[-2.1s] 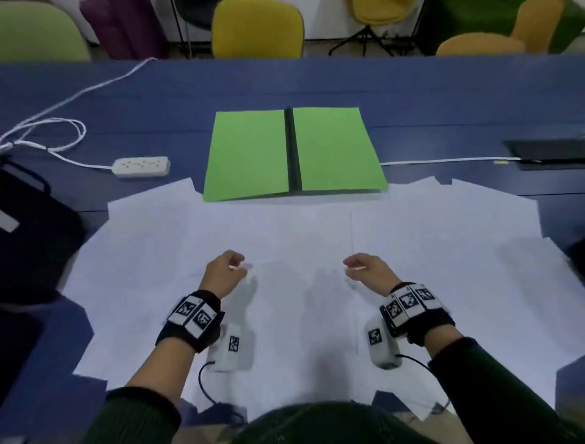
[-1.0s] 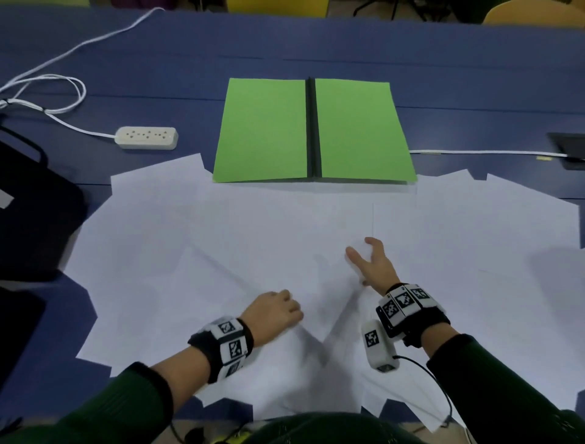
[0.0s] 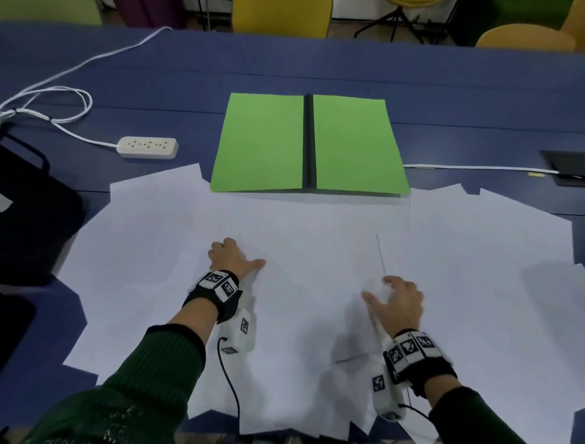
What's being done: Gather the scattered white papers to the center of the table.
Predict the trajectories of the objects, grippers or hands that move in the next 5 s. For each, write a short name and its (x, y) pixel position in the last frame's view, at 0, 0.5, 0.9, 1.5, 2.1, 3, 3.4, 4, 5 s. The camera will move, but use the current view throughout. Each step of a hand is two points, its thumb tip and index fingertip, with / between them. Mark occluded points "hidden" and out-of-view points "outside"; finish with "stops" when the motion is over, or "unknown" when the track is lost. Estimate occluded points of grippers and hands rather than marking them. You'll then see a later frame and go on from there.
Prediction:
bunch of white paper sheets: (324, 298) (324, 294) (367, 283) (343, 274) (340, 277) (343, 268) (337, 271) (329, 278) (309, 286)
left hand: (265, 260)/(232, 245) (279, 281)/(246, 259) (282, 274)/(271, 266) (281, 251)/(270, 255) (280, 252)/(279, 246) (298, 255)/(262, 232) (294, 254)/(265, 243) (254, 253)/(220, 231) (242, 240)/(204, 229)
right hand: (366, 294)/(384, 281) (440, 293)/(489, 293) (459, 275)/(468, 275) (387, 268)/(397, 259) (414, 270)/(410, 265) (388, 256)/(403, 245) (377, 273)/(388, 264) (344, 293)/(363, 253) (328, 300)/(362, 259)

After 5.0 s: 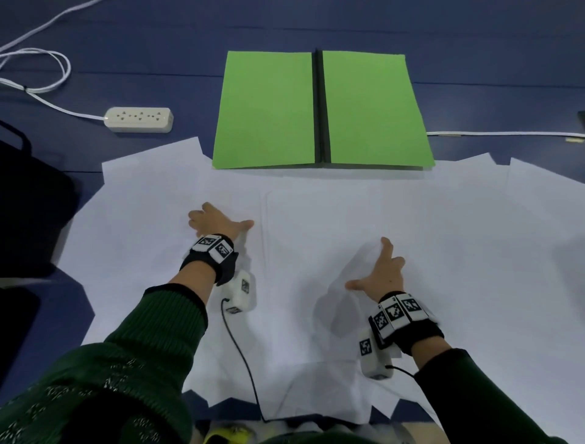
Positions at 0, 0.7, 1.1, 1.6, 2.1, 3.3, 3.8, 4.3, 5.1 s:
bunch of white paper sheets: (324, 270) (344, 264) (320, 271) (293, 272) (289, 270) (301, 263) (329, 271) (337, 280) (354, 286)
left hand: (251, 222)/(209, 211) (243, 233)/(206, 209) (227, 229)/(196, 208) (222, 247)/(189, 233) (228, 245)/(218, 242) (248, 212)/(246, 217) (271, 245)/(257, 242) (308, 251)/(303, 229) (291, 257)/(285, 262)
right hand: (346, 284)/(382, 240) (382, 263)/(399, 250) (363, 262)/(376, 256) (348, 257)/(360, 253) (358, 252)/(391, 238) (359, 254)/(391, 240) (399, 271)/(403, 269) (373, 250)/(384, 256) (424, 259)/(439, 251)

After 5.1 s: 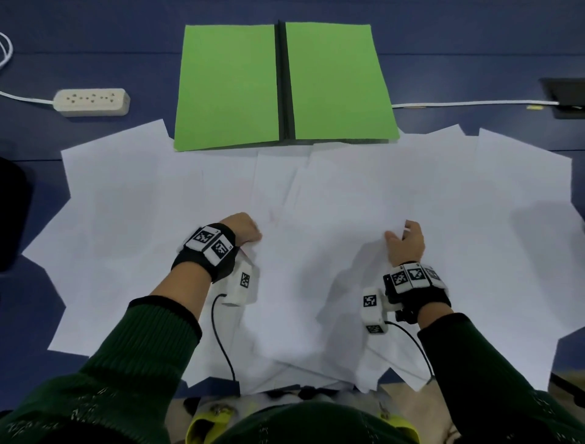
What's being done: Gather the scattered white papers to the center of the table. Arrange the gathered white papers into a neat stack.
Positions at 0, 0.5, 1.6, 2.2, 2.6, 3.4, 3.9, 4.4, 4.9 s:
bunch of white paper sheets: (322, 261) (323, 259) (317, 254) (311, 245) (310, 240) (337, 236) (332, 224) (400, 206) (362, 206)
left hand: (258, 236)/(253, 242) (245, 212)/(234, 203) (269, 191)/(265, 211) (282, 234)/(255, 211) (266, 228)/(258, 217) (275, 226)/(270, 218) (292, 209)/(283, 214) (300, 198)/(270, 186) (316, 198)/(303, 192)
right hand: (389, 230)/(404, 222) (394, 232)/(400, 223) (349, 225)/(367, 207) (426, 232)/(452, 224) (421, 228)/(456, 222) (421, 226)/(423, 219) (379, 209)/(380, 205) (435, 229)/(443, 216) (413, 210)/(411, 199)

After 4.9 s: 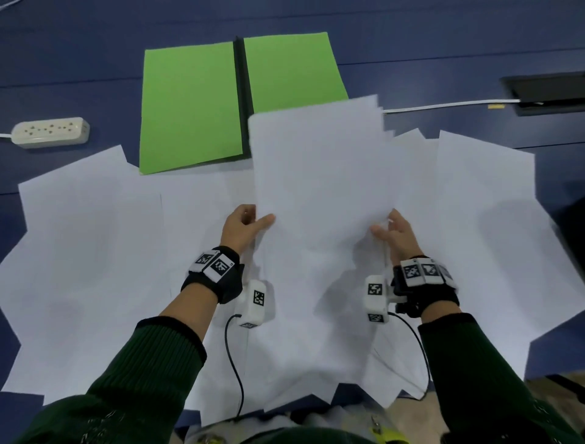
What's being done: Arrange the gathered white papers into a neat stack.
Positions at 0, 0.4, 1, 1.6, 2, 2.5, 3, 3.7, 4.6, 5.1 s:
bunch of white paper sheets: (318, 220) (366, 156) (286, 250) (304, 249) (342, 249) (268, 253) (285, 245) (253, 249) (252, 260) (275, 234)
left hand: (274, 215)/(262, 209) (259, 173)/(281, 190) (243, 245)/(236, 230) (262, 243)/(259, 229) (303, 241)/(281, 216) (227, 249)/(192, 231) (237, 234)/(224, 216) (204, 238)/(185, 226) (193, 252)/(171, 237) (235, 251)/(229, 240)
right hand: (364, 222)/(366, 210) (420, 192)/(425, 173) (367, 230)/(398, 215) (390, 229)/(416, 220) (402, 238)/(444, 234) (406, 234)/(440, 232) (353, 233)/(351, 230) (312, 240)/(346, 221) (325, 242)/(329, 239) (318, 255)/(313, 243)

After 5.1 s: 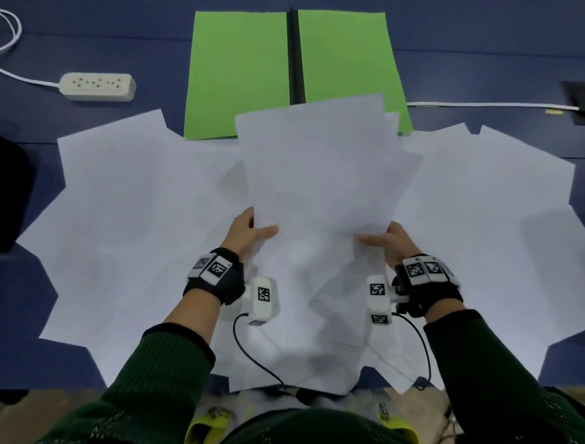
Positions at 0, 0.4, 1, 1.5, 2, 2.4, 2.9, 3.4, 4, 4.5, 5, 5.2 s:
bunch of white paper sheets: (318, 215) (383, 221) (362, 217) (398, 220) (377, 212) (405, 205) (394, 193) (389, 230) (400, 223) (370, 237) (398, 237) (388, 239)
left hand: (277, 227)/(272, 216) (274, 223)/(227, 197) (291, 230)/(255, 191) (273, 209)/(258, 197) (275, 207)/(264, 211) (272, 236)/(278, 217) (308, 227)/(285, 202) (290, 208)/(284, 206) (280, 201)/(268, 195) (310, 222)/(303, 212) (291, 218)/(267, 202) (285, 223)/(251, 212)
right hand: (358, 242)/(356, 229) (421, 234)/(423, 223) (399, 233)/(402, 222) (436, 243)/(440, 232) (416, 229)/(416, 219) (440, 234)/(444, 222) (426, 221)/(427, 208) (411, 241)/(416, 240) (434, 248)/(434, 230) (408, 246)/(411, 233) (431, 251)/(436, 242) (421, 251)/(424, 241)

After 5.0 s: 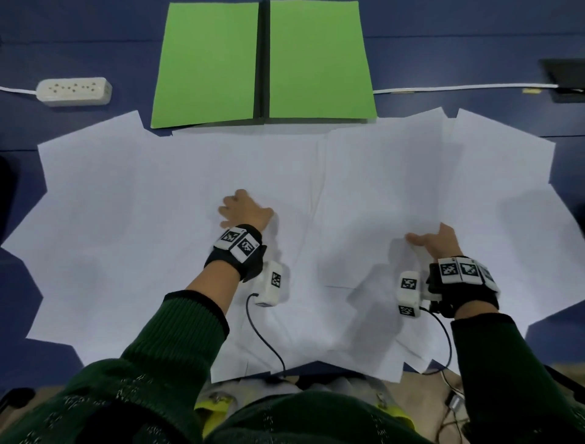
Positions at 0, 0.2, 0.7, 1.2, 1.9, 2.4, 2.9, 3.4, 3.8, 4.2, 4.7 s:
bunch of white paper sheets: (377, 224) (367, 227) (340, 227) (324, 232) (276, 197) (292, 223) (286, 218) (299, 217) (255, 195) (212, 176) (215, 188)
left hand: (268, 211)/(244, 196) (263, 216)/(229, 207) (279, 212)/(271, 209) (287, 223)/(279, 212) (248, 225)/(252, 219) (255, 210)/(246, 199) (244, 208)/(239, 206) (255, 204)/(245, 212) (204, 204)/(200, 197) (177, 216)/(173, 211) (181, 223)/(177, 225)
right hand: (408, 237)/(415, 228) (398, 238)/(402, 228) (381, 232)/(386, 224) (365, 223)/(366, 220) (385, 206)/(411, 202) (375, 225)/(382, 212) (370, 230)/(389, 217) (355, 237)/(362, 226) (403, 232)/(409, 231) (413, 228)/(427, 222) (400, 253)/(403, 257)

